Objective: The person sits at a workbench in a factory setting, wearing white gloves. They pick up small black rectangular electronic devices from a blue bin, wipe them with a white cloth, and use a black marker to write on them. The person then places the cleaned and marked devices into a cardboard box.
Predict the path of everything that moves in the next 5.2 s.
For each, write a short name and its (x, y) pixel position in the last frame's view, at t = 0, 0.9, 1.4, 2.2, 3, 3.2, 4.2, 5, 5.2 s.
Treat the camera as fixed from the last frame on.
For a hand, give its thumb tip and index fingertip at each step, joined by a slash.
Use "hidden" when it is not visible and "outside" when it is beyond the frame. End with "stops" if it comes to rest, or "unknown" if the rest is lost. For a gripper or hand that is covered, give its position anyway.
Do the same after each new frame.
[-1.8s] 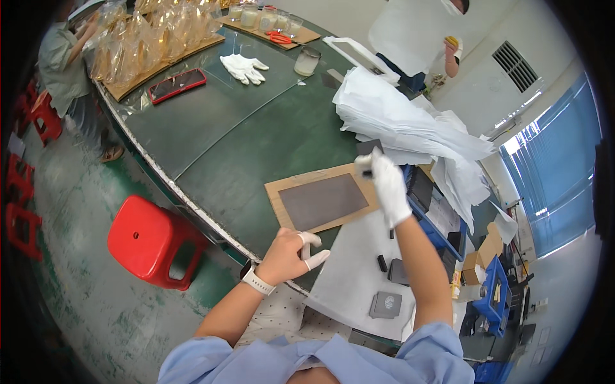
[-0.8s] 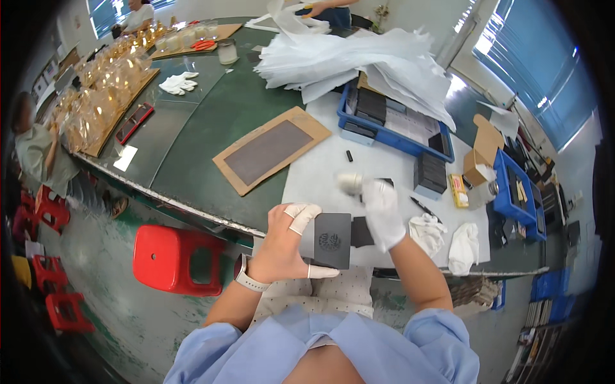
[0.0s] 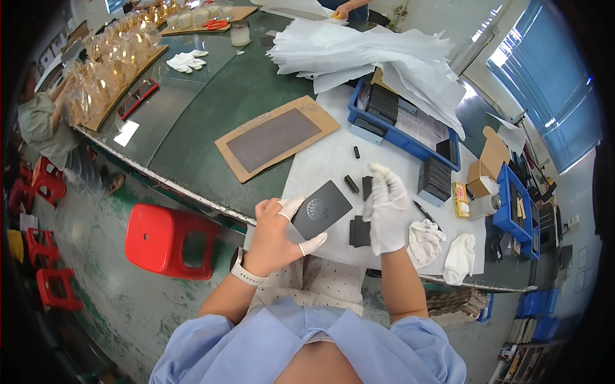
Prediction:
black card with round emblem and blue-striped back: (320, 210) (298, 225) stops
black marker pen: (426, 214) (421, 205) (406, 203) (345, 200) (340, 222) stops
left hand: (321, 239)/(309, 199) (292, 250)/(287, 205) (293, 251)/(273, 203) (296, 255)/(276, 207) stops
right hand: (360, 188)/(363, 169) (427, 212)/(429, 206) (419, 197)/(417, 178) (332, 204)/(329, 199) (323, 235)/(324, 227) stops

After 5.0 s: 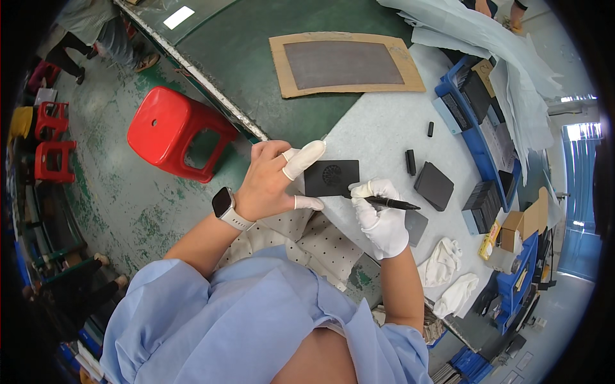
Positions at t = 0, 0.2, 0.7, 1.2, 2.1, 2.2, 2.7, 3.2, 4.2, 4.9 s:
black marker pen: (384, 202) (382, 202) (386, 200) (407, 202) hidden hidden hidden (332, 214) (389, 205) (399, 195)
left hand: (315, 209)/(322, 147) (315, 211)/(319, 147) (315, 210)/(320, 146) (314, 211)/(315, 140) (83, 365)/(104, 381) (84, 361)/(103, 381) (251, 207)/(248, 138) (298, 207)/(311, 146) (309, 208)/(315, 132) (305, 206)/(308, 128)
right hand: (351, 200)/(359, 194) (351, 200)/(358, 195) (354, 199)/(361, 192) (382, 193)/(380, 188) unknown

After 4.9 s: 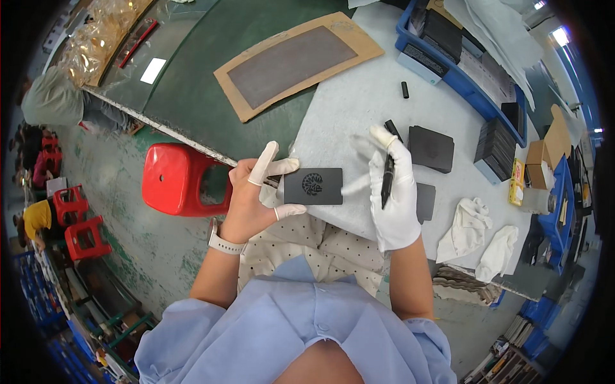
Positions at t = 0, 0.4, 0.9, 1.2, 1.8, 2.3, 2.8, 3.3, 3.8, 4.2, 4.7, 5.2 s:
black card with round emblem and blue-striped back: (313, 186) (313, 186) (314, 186) (314, 185) (315, 186) (315, 186) (315, 186) (315, 186) (316, 186) (316, 185) (310, 181) (304, 175)
black marker pen: (388, 175) (382, 191) (384, 188) (381, 186) (378, 186) (378, 185) (380, 185) (381, 185) (382, 185) (388, 186) (378, 186) (373, 155)
right hand: (365, 175)/(368, 130) (358, 187)/(359, 151) (352, 184)/(358, 178) (350, 185)/(356, 180) (349, 183)/(358, 179) (349, 183)/(356, 178) (350, 183)/(358, 178) (351, 183)/(358, 178) (352, 182)/(360, 178) (354, 181)/(361, 177) (351, 182)/(359, 178) (384, 164)/(365, 132)

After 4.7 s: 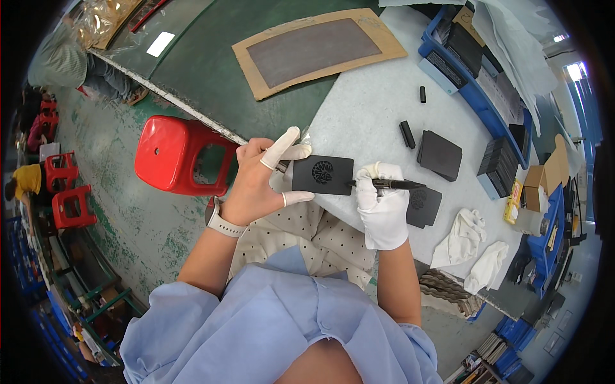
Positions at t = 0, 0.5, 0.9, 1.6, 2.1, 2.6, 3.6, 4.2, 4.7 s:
black card with round emblem and blue-striped back: (318, 170) (313, 163) (325, 169) (338, 199) (362, 242) (390, 229) (437, 76) stops
black marker pen: (386, 183) (386, 152) (378, 151) stops
right hand: (360, 176)/(368, 174) (394, 163)/(382, 129) (359, 160)/(384, 129) (386, 192)/(417, 159) (395, 200)/(400, 178) (407, 217)/(432, 173) (438, 94)/(465, 69) (470, 93)/(477, 87) (466, 95)/(470, 90)

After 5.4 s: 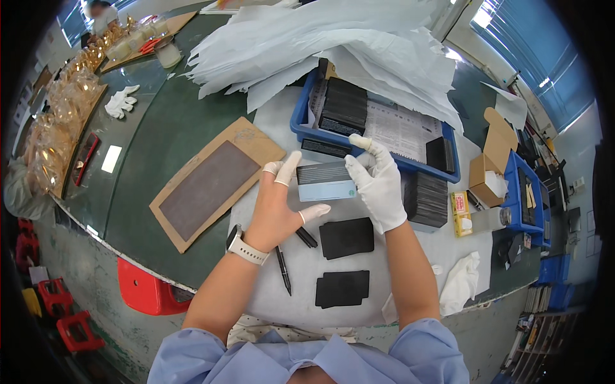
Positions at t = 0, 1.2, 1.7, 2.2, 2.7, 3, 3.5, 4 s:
black card with round emblem and blue-striped back: (326, 181) (319, 189) (273, 217) (180, 178) (196, 168) (198, 165) (231, 172) (179, 265)
left hand: (324, 211)/(298, 154) (326, 212)/(305, 165) (289, 244)/(228, 201) (231, 253)/(226, 251) (238, 251)/(234, 250) (239, 250)/(234, 247) (226, 254)/(196, 223) (208, 271)/(145, 238)
right hand: (347, 162)/(351, 141) (344, 165)/(340, 148) (272, 195)/(276, 150) (177, 164)/(164, 145) (190, 164)/(178, 140) (191, 159)/(180, 138) (223, 149)/(222, 140) (207, 262)/(221, 209)

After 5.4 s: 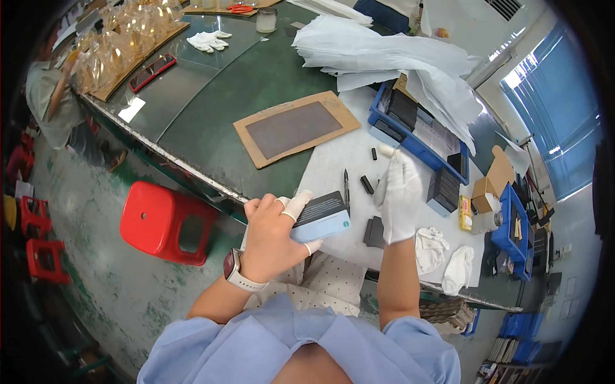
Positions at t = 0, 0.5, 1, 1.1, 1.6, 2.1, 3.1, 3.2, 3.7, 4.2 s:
black card with round emblem and blue-striped back: (320, 217) (325, 221) (345, 225) (343, 225) (343, 217) (283, 211) (336, 232) (338, 235) (399, 240) (407, 252)
crumpled white wiping cloth: (430, 250) (430, 250) (430, 250) (430, 250) (430, 250) (430, 250) (423, 251) (425, 253) (437, 278) (429, 280)
left hand: (312, 239)/(311, 193) (315, 242)/(315, 198) (326, 250)/(314, 193) (321, 250)/(308, 193) (332, 254)/(338, 238) (294, 222)/(295, 186) (350, 244)/(353, 221) (352, 249)/(355, 226) (413, 263)/(418, 241) (418, 278)/(425, 261)
right hand: (367, 173)/(367, 155) (359, 199)/(364, 177) (372, 207)/(376, 189) (371, 207)/(375, 189) (364, 221)/(377, 205) (384, 251)/(394, 241) (430, 261)/(431, 258) (436, 260)/(435, 259) (475, 267)/(467, 264) (429, 273)/(421, 275)

